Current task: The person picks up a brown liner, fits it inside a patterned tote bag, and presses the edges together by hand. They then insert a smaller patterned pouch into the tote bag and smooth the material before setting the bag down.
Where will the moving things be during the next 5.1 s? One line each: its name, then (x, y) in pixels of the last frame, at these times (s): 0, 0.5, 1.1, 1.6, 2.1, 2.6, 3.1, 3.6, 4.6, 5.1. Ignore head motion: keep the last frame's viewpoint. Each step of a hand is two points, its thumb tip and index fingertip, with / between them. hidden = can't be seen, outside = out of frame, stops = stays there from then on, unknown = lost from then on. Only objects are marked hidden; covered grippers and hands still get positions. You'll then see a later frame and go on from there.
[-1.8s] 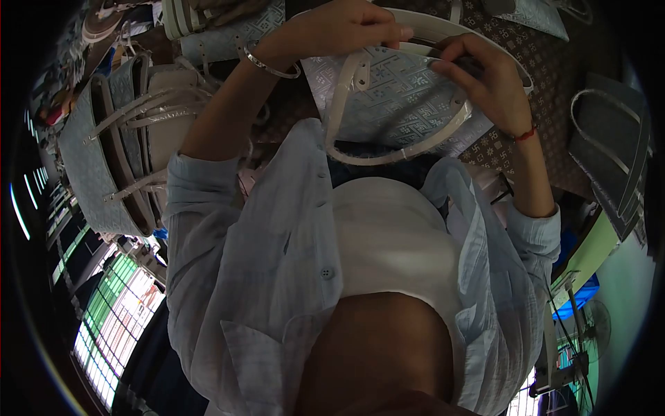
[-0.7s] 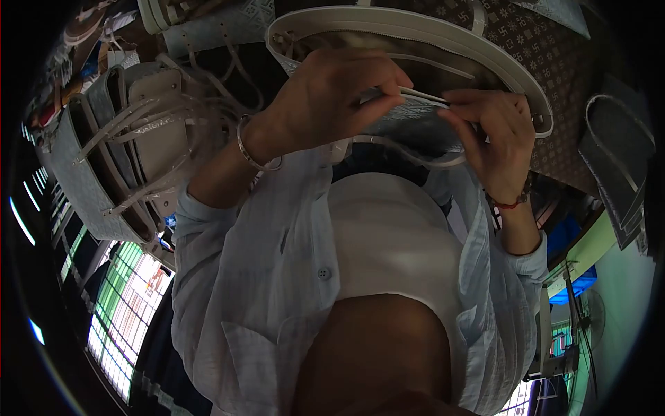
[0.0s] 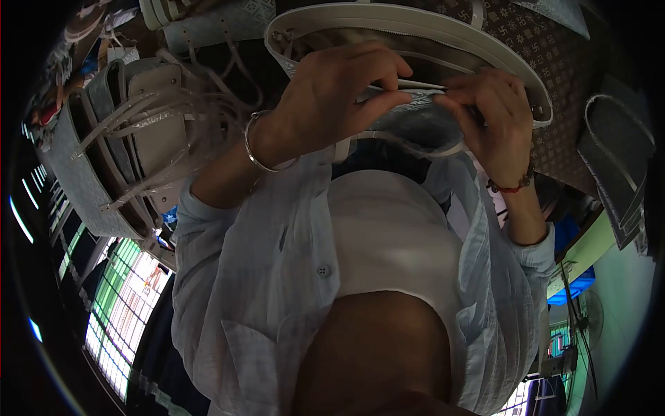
silver patterned tote bag with brown liner: (409, 92) (414, 90) (411, 91) (414, 94) (416, 94) (417, 82) (417, 73) (420, 85) (417, 90) (417, 90)
left hand: (398, 102)/(386, 91) (398, 101)/(390, 90) (399, 99)/(391, 92) (401, 101)/(392, 94) (402, 100)/(393, 93) (406, 33)/(397, 25) (390, 24)/(383, 16) (388, 53)/(380, 45) (402, 86)/(397, 75) unknown
right hand: (443, 98)/(454, 96) (443, 101)/(455, 96) (439, 96)/(458, 94) (442, 98)/(459, 98) (439, 98)/(453, 88) (441, 66)/(434, 55) (475, 45)/(469, 28) (474, 81)/(473, 55) (461, 99)/(474, 93) (458, 95)/(475, 89)

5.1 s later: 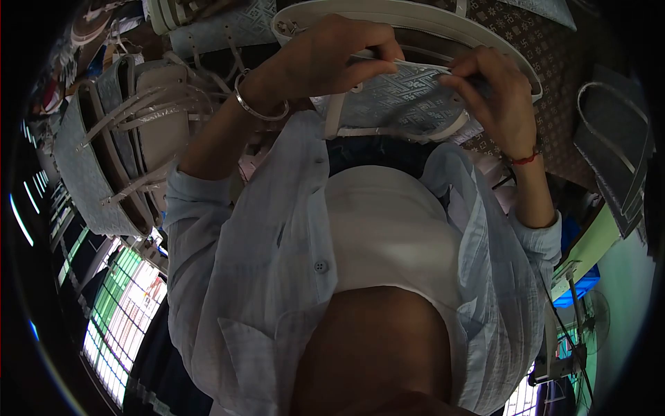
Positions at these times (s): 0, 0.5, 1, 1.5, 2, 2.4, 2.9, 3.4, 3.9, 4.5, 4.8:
silver patterned tote bag with brown liner: (407, 77) (405, 75) (378, 68) (396, 64) (417, 65) (412, 40) (417, 38) (425, 39) (428, 39) (418, 40) (419, 45)
right hand: (446, 79)/(462, 73) (439, 71)/(453, 63) (409, 93)/(407, 80) (390, 105)/(383, 87) (381, 98)/(373, 87) (464, 111)/(466, 85) (494, 83)/(491, 56) (489, 84)/(484, 65) (500, 82)/(499, 69) (477, 93)/(489, 90) (521, 88)/(530, 79)

